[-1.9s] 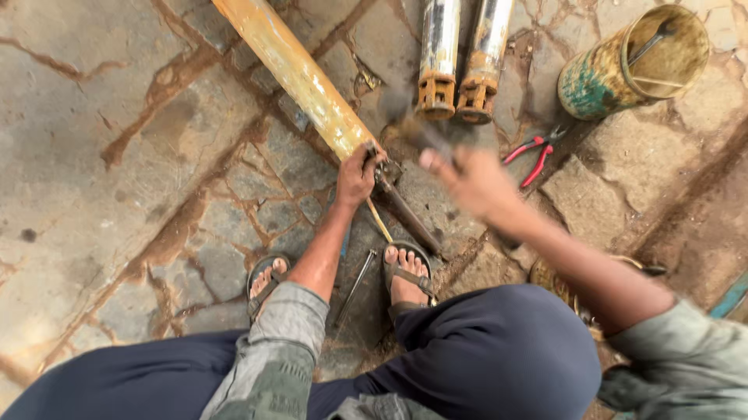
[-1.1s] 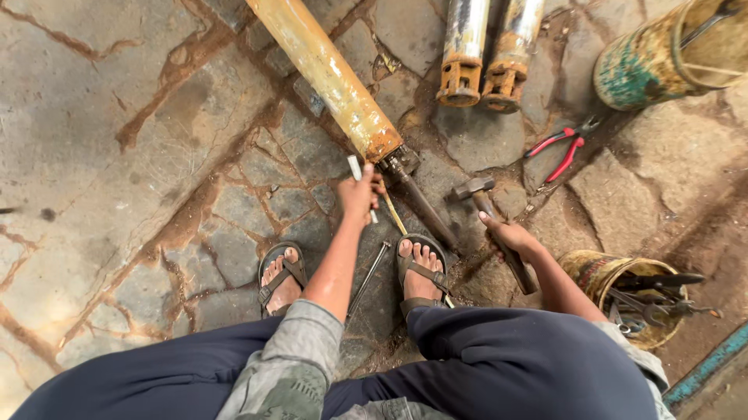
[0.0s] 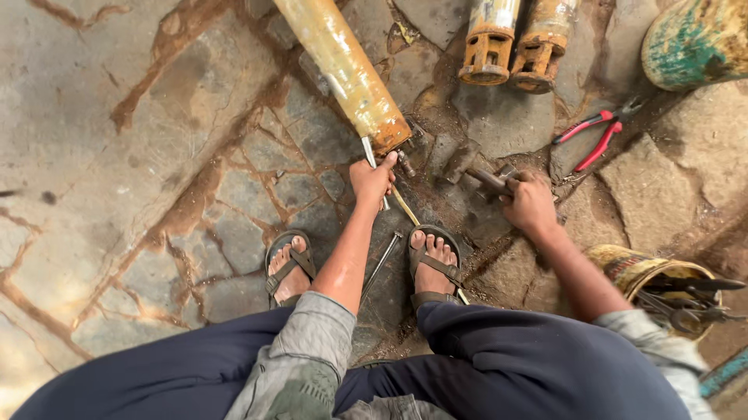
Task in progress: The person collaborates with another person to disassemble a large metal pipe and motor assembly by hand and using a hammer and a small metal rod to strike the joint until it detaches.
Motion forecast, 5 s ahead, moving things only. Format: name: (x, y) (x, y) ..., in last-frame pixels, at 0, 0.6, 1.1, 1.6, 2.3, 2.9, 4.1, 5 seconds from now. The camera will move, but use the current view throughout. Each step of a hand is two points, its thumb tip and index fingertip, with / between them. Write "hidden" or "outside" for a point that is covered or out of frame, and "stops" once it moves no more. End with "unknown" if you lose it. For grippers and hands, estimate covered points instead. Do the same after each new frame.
long rusty yellow motor cylinder: (335, 56) (349, 61) (349, 64) (348, 71) (340, 68) (343, 69) (337, 49) (339, 37)
hammer with rusty block head and round handle: (491, 181) (506, 191) (506, 191) (506, 191) (506, 191) (506, 191) (466, 189) (454, 187)
short shiny metal rod: (375, 170) (356, 158) (365, 151) (352, 175) hidden hidden (366, 191) (366, 191)
left hand: (394, 154)/(387, 171) (385, 137)/(368, 166) (394, 136)/(377, 162) (357, 172)/(349, 177) (396, 112)/(350, 77) (401, 110)/(344, 75) (395, 161)/(416, 139) (423, 153)/(438, 133)
right hand: (501, 198)/(503, 182) (402, 159)/(399, 167) (407, 166)/(413, 162) (469, 183)/(481, 171) (396, 167)/(404, 175) (398, 169)/(403, 177) (458, 198)/(469, 185) (446, 197)/(456, 177)

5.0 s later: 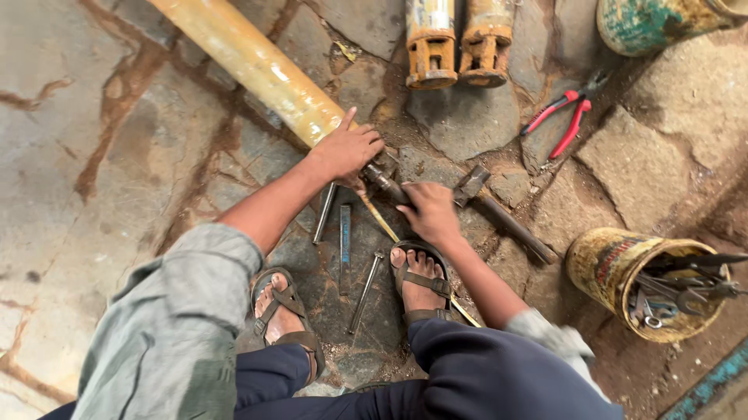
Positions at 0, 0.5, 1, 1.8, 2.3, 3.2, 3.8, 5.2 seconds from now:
long rusty yellow motor cylinder: (255, 64) (235, 77) stops
hammer with narrow head and wooden handle: (501, 215) (493, 208) (482, 206) (441, 171) (421, 164) (448, 118) (397, 160) (402, 151)
hammer with rusty block head and round handle: (403, 196) (390, 218) stops
short shiny metal rod: (324, 213) (316, 201) (305, 163) (350, 168) (348, 159) stops
left hand: (369, 165)/(381, 141) (322, 215)/(307, 209) (319, 161)/(323, 156) (358, 172)/(356, 154) (351, 164)/(350, 147) (355, 163)/(351, 146) (355, 163)/(350, 158) (357, 163)/(353, 150)
right hand: (401, 207)/(407, 184) (462, 224)/(468, 211) (478, 216)/(495, 216) (371, 233)/(383, 214) (381, 210)/(402, 209) (367, 195)/(398, 178) (378, 200)/(414, 198) (401, 191)/(438, 190)

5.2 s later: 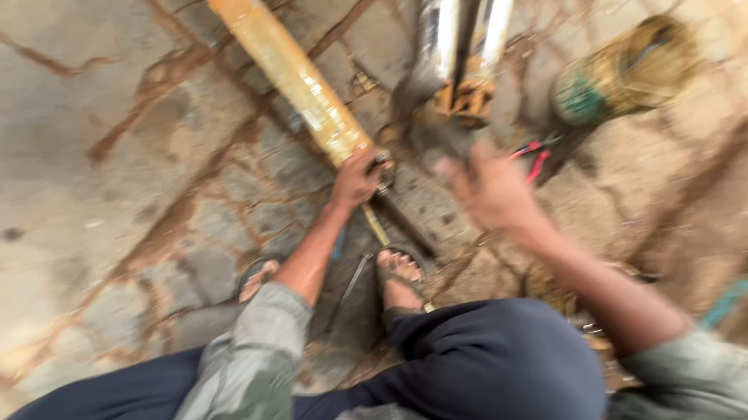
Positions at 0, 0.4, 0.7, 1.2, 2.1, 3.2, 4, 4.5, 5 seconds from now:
long rusty yellow motor cylinder: (292, 73) (292, 73) (292, 73) (292, 73) (292, 73) (287, 46) (305, 53) (302, 58) (292, 56)
hammer with narrow head and wooden handle: (450, 142) (430, 155) (456, 161) (430, 180) (470, 220) stops
hammer with rusty block head and round handle: (401, 217) (401, 217) (401, 217) (401, 217) (401, 217) (432, 186) (433, 184) (419, 196) (428, 180)
short shiny metal rod: (379, 162) (382, 171) (380, 168) (378, 163) (327, 217) stops
left hand: (389, 162)/(387, 152) (389, 168)/(391, 164) (386, 165)/(385, 156) (389, 171)/(385, 156) (336, 205)/(326, 207) (353, 177)/(378, 153) (355, 181)/(374, 164) (359, 170)/(381, 152) (349, 181)/(383, 154)
right hand: (451, 168)/(476, 172) (425, 179)/(454, 180) (435, 178)/(441, 165) (433, 186)/(453, 181) (456, 224)/(470, 236) (434, 222)/(440, 205) (421, 210)/(420, 189) (407, 217)/(416, 197) (416, 203)/(415, 183)

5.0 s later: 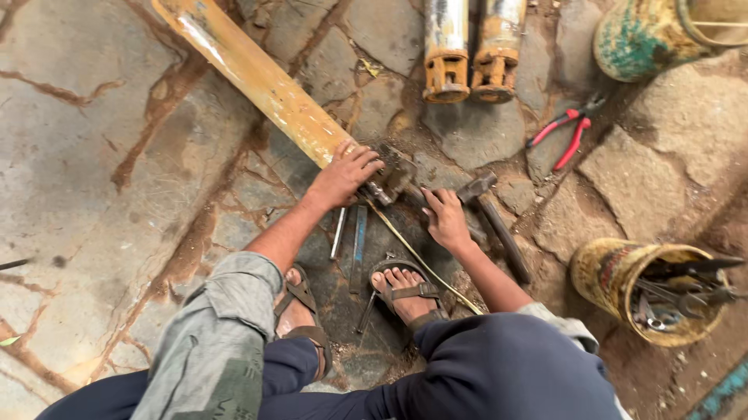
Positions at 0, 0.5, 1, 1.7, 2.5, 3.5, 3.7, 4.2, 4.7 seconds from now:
hammer with narrow head and wooden handle: (497, 225) (497, 225) (497, 225) (497, 225) (490, 218) (441, 170) (419, 184) (420, 180) (415, 170)
hammer with rusty block head and round handle: (421, 196) (417, 204) (427, 201) (418, 193) (402, 225) stops
short shiny metal rod: (339, 233) (339, 233) (339, 233) (339, 233) (338, 219) (371, 173) (387, 170) (369, 165) (374, 163)
left hand: (352, 194)/(382, 162) (364, 187)/(387, 150) (368, 174)/(385, 154) (361, 182)/(380, 160) (342, 229)/(330, 222) (379, 177)/(376, 166) (384, 183)/(393, 175) (378, 168)/(378, 158) (377, 169)/(382, 164)
right hand: (428, 209)/(423, 188) (419, 214)/(417, 193) (432, 216)/(433, 193) (412, 207)/(417, 189) (484, 244)/(503, 228) (404, 230)/(407, 211) (403, 199)/(433, 211) (400, 194)/(439, 207) (393, 191)/(425, 213)

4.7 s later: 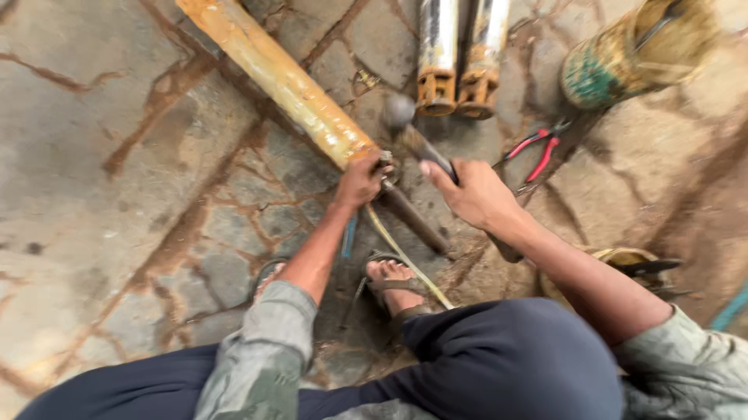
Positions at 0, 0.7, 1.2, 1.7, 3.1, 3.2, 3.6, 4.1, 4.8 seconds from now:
hammer with narrow head and wooden handle: (434, 160) (472, 120) (465, 141) (443, 161) (447, 155) (435, 173) (459, 143) (486, 226) (491, 224)
hammer with rusty block head and round handle: (409, 215) (409, 215) (409, 215) (409, 215) (409, 215) (409, 215) (409, 215) (409, 215) (413, 199)
short shiny metal rod: (382, 161) (382, 162) (385, 162) (384, 163) (381, 160) (374, 176) (379, 161) (331, 190) (330, 208)
left hand: (386, 166)/(390, 162) (390, 164)/(384, 150) (384, 166)/(385, 150) (381, 170)/(383, 155) (381, 161)/(384, 155) (382, 169)/(386, 163) (386, 164)/(384, 159) (341, 193)/(331, 194) (349, 215)/(336, 215)
right hand: (421, 173)/(445, 195) (444, 160)/(446, 164) (441, 152)/(457, 164) (424, 176)/(439, 167) (441, 180)/(444, 175) (424, 183)/(454, 194) (434, 169)/(441, 155) (470, 218)/(488, 240) (428, 224)/(435, 212)

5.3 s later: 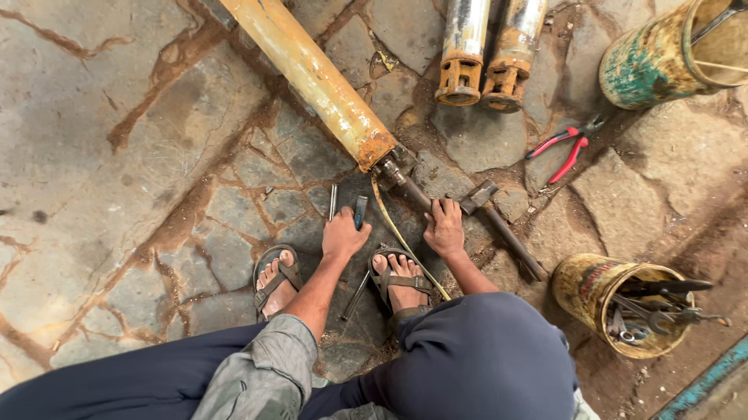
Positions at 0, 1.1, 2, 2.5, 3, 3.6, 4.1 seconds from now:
hammer with narrow head and wooden handle: (503, 229) (491, 162) (374, 144) (290, 81) (335, 74) (252, 67) (339, 127)
hammer with rusty block head and round handle: (420, 197) (428, 211) stops
flat blue chisel: (359, 218) (340, 132) (335, 135) (334, 141) (336, 139) (334, 143) (330, 138)
left hand: (365, 225)/(348, 218) (387, 112)/(386, 142) (388, 122)/(392, 127) (388, 126)/(388, 147) (389, 127)/(392, 143) (387, 126)/(389, 139) (385, 130)/(391, 139)
right hand: (430, 216)/(433, 200) (482, 169)/(481, 163) (368, 153)/(395, 122) (332, 137)/(347, 73) (342, 118)/(376, 106) (292, 116)/(356, 117) (342, 148)/(399, 155)

